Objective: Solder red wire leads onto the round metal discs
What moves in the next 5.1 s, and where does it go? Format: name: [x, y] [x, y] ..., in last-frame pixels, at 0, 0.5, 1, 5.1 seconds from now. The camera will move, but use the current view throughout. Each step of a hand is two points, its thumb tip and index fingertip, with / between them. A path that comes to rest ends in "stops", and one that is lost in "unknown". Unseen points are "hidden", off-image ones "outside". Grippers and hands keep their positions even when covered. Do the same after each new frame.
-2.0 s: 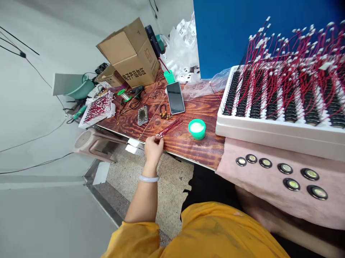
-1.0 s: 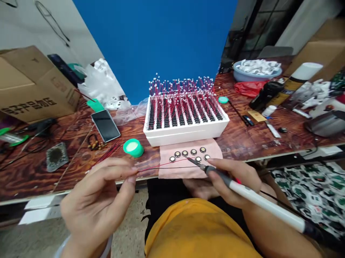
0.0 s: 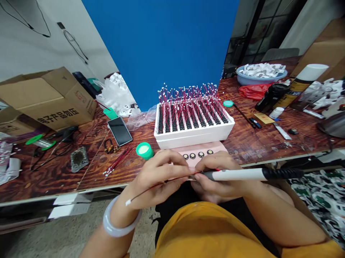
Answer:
white and grey soldering iron: [229, 175] [228, 190] [220, 191] [222, 170]
red and black wire lead with white plug: [159, 184] [148, 182] [151, 184] [179, 181]
left hand: [180, 179]/[192, 172] [178, 172]/[181, 172] stops
right hand: [198, 176]/[197, 178] [196, 170]/[196, 171] [190, 171]/[187, 172] [207, 165]/[210, 163]

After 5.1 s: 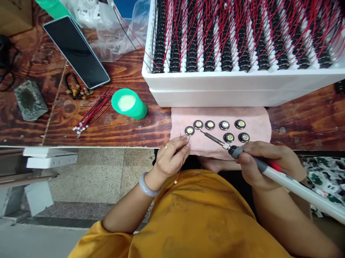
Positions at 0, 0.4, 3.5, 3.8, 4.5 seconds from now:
white and grey soldering iron: [275, 176] [262, 165] hidden hidden [242, 158]
right hand: [237, 151]/[245, 152] [225, 149]/[233, 150] unknown

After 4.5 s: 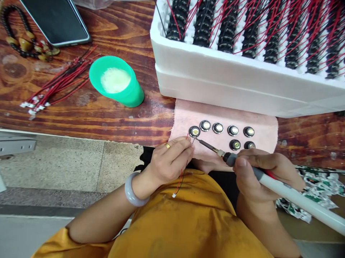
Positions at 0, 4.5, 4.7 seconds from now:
white and grey soldering iron: [272, 184] hidden [257, 201]
red and black wire lead with white plug: [184, 167] [166, 158] [165, 158]
left hand: [191, 151]/[194, 152] [176, 148]/[185, 146] [176, 147]/[185, 146]

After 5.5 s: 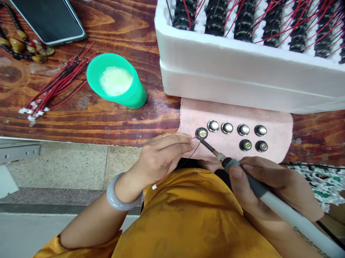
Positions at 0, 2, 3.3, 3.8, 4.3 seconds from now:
white and grey soldering iron: [272, 201] hidden hidden hidden outside
red and black wire lead with white plug: [172, 162] [175, 163] [173, 164] [176, 155] hidden
left hand: [184, 150]/[196, 151] [185, 150]/[194, 152] [180, 150]/[195, 146] [204, 139]/[208, 131] [202, 137]/[199, 131]

